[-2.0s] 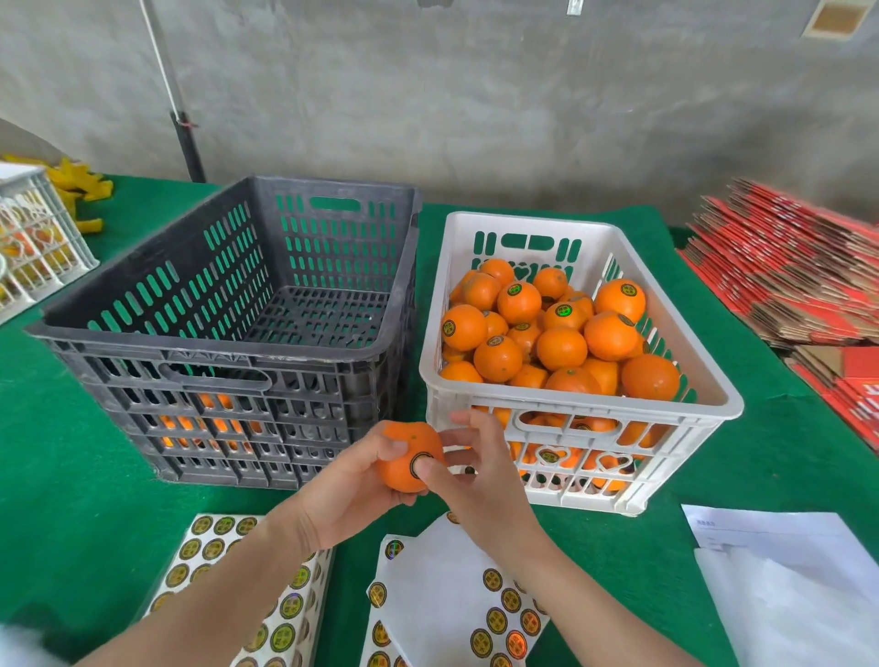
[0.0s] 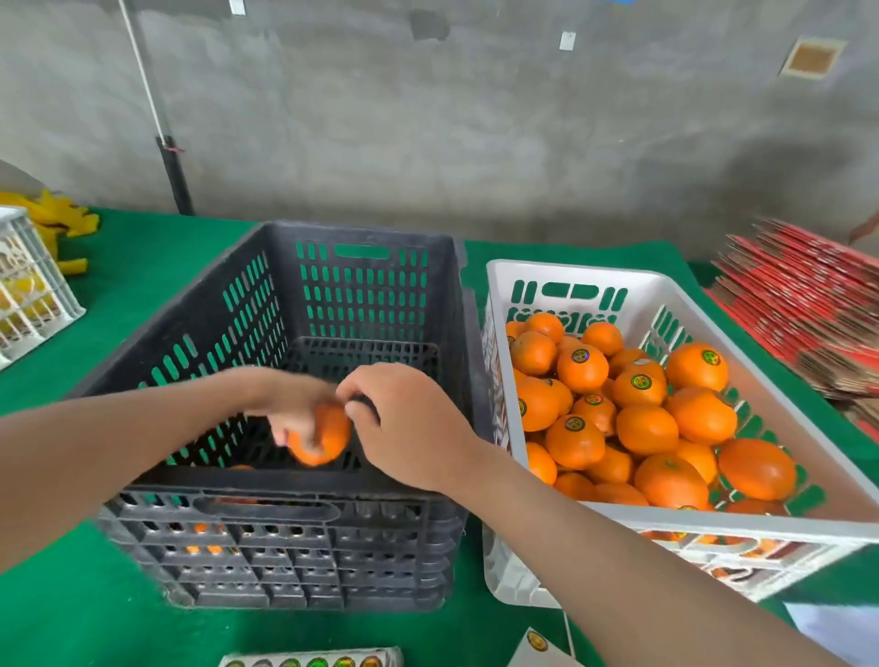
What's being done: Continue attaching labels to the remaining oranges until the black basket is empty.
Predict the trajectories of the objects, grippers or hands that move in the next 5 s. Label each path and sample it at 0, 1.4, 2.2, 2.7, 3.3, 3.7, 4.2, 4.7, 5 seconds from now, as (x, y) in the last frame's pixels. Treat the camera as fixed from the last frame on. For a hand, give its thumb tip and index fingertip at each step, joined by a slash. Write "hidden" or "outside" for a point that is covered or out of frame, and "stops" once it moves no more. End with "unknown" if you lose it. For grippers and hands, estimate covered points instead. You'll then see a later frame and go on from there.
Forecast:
orange: (319, 433) (552, 628) outside outside outside outside outside outside (544, 635)
partly used sticker sheet: (541, 653) (541, 653) outside outside outside outside outside outside outside
round sticker: (537, 641) hidden (531, 608) (558, 627) (562, 622) (566, 622) (563, 616) (584, 600) (595, 586)
left hand: (319, 455)/(343, 428) outside/(556, 576) outside outside/(581, 662) outside/(582, 656) outside/(597, 654) outside/(600, 653) outside/(570, 644) outside/(557, 591)
right hand: (352, 395)/(338, 387) (589, 616)/(562, 616) (559, 644)/(581, 654) (582, 642)/(568, 624) (580, 637)/(569, 630) (581, 633)/(598, 646) (589, 627)/(598, 644) (611, 616)/(617, 637) (621, 608)/(632, 628)

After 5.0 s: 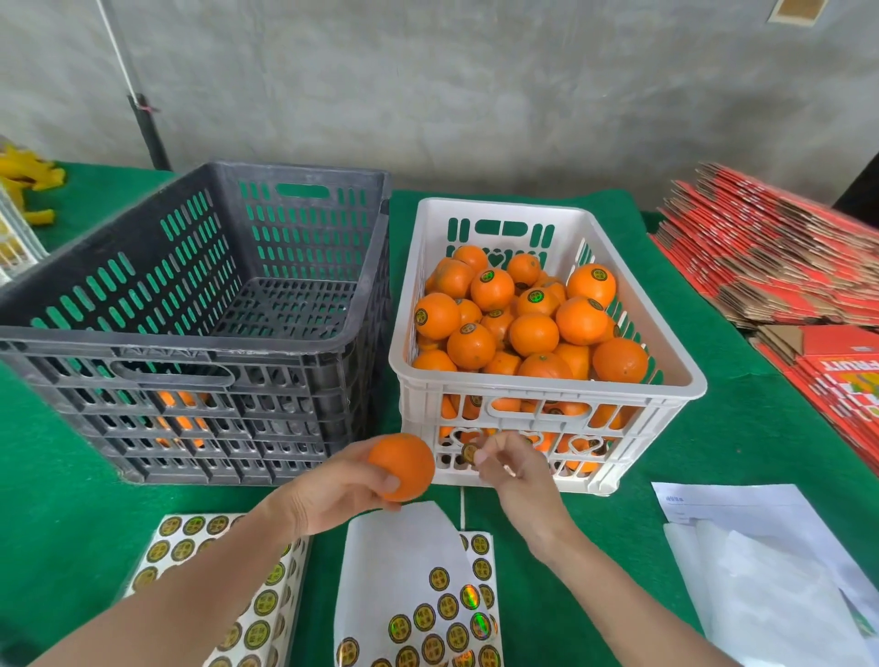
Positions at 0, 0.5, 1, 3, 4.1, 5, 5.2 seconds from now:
orange: (400, 466) (404, 440) (402, 433) hidden (508, 346) stops
orange: hidden hidden hidden (184, 368) (372, 484) (370, 473) (372, 475)
partly used sticker sheet: (409, 591) (409, 591) (409, 591) (409, 591) (409, 591) (398, 557) (395, 555)
round sticker: (471, 452) (429, 457) (415, 438) hidden (517, 347) stops
round sticker: (438, 578) (438, 578) (438, 578) (438, 578) (438, 578) (429, 519) (431, 524)
left hand: (404, 498)/(428, 448) (402, 415)/(434, 418) (396, 407)/(436, 411) (124, 274)/(144, 252) (400, 510)/(384, 460) (387, 496)/(399, 480) (384, 496)/(402, 485)
right hand: (473, 455)/(474, 464) (422, 441)/(432, 451) (409, 424)/(422, 426) (193, 375)/(166, 369) (454, 504)/(447, 475) (430, 527)/(419, 493) (425, 520)/(417, 499)

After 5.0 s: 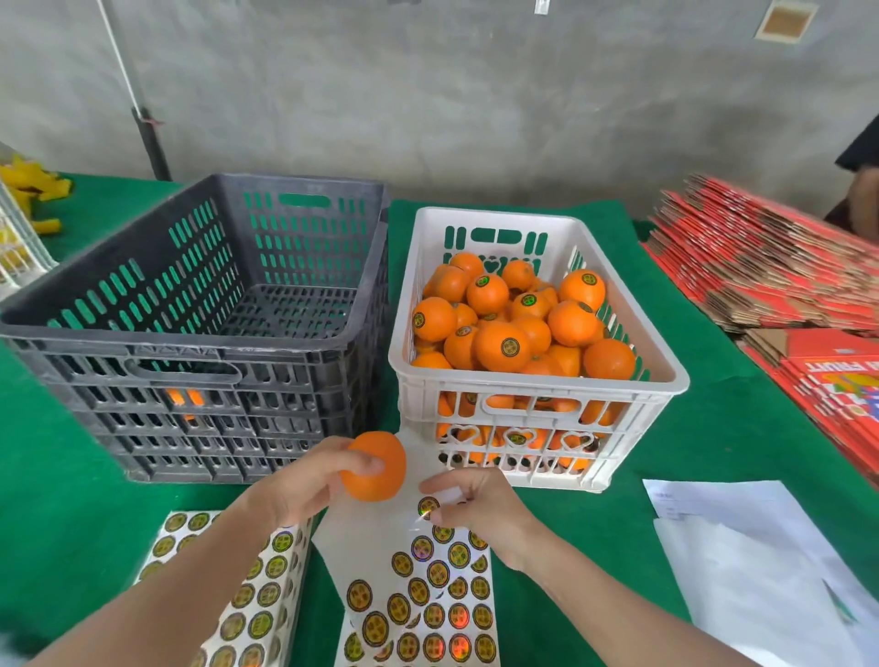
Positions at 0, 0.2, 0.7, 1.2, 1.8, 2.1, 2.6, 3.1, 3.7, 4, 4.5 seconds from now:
orange: (372, 465) (374, 467) (373, 471) (384, 464) (395, 426) (393, 425) (436, 306) (526, 271) (520, 277) stops
orange: (185, 402) (185, 402) (185, 402) (185, 402) (185, 402) (185, 402) (185, 402) (185, 402) (185, 402) (184, 403) (251, 230)
round sticker: (429, 507) (430, 512) (420, 518) (450, 456) (409, 432) (403, 428) (459, 317) hidden hidden hidden hidden
left hand: (389, 483)/(400, 473) (386, 484)/(403, 478) (387, 493)/(401, 487) (389, 499)/(408, 449) (401, 422)/(430, 410) (397, 425)/(422, 404) (378, 258)/(383, 274) (304, 284)/(318, 269) (190, 351)/(215, 336) (189, 422)/(195, 402) (262, 200)/(284, 237)
right hand: (429, 519)/(419, 485) (424, 511)/(417, 490) (418, 515)/(415, 511) (449, 451)/(448, 446) (409, 421)/(402, 417) (398, 417)/(419, 382) (398, 336)/(440, 258) (518, 284)/(545, 250) (267, 301)/(266, 276) (274, 296)/(279, 283) (326, 242)/(300, 215)

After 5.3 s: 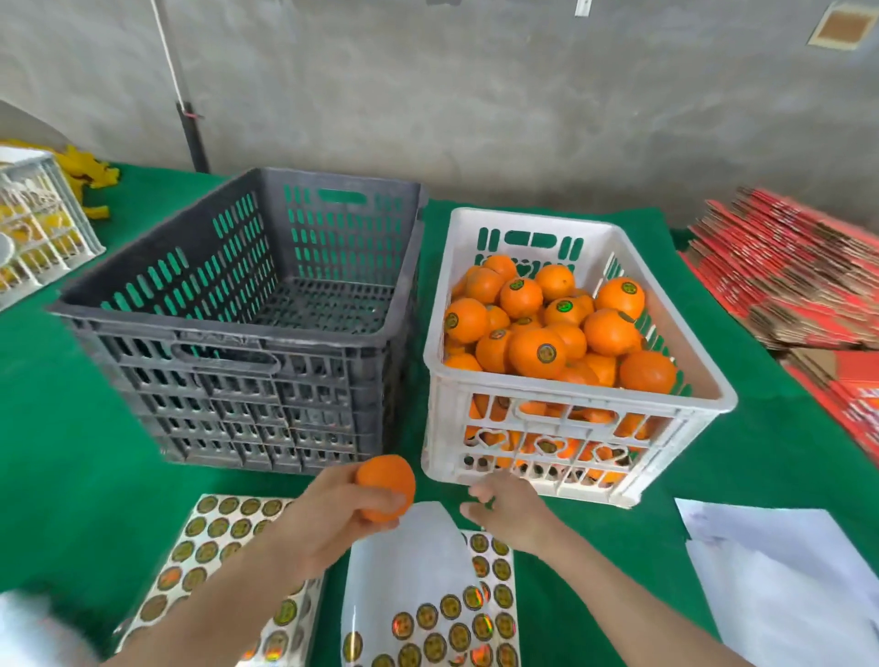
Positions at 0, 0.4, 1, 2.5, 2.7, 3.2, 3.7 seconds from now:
orange: (385, 487) (372, 493) (386, 452) (414, 445) (426, 426) (432, 428) (457, 372)
partly used sticker sheet: (412, 591) (411, 593) (400, 522) (401, 551) (401, 544) (401, 548) (407, 534)
round sticker: hidden hidden hidden (473, 457) (450, 429) (446, 431) (478, 401)
left hand: (417, 527)/(406, 480) (397, 522)/(387, 486) (398, 475)/(400, 466) (422, 466)/(442, 437) (431, 410)/(457, 417) (441, 409)/(462, 417) (468, 344)/(454, 360)
right hand: (459, 501)/(472, 516) (420, 524)/(455, 531) (450, 473)/(445, 443) (475, 452)/(472, 447) (449, 422)/(448, 412) (439, 419)/(444, 405) (428, 415)/(457, 342)

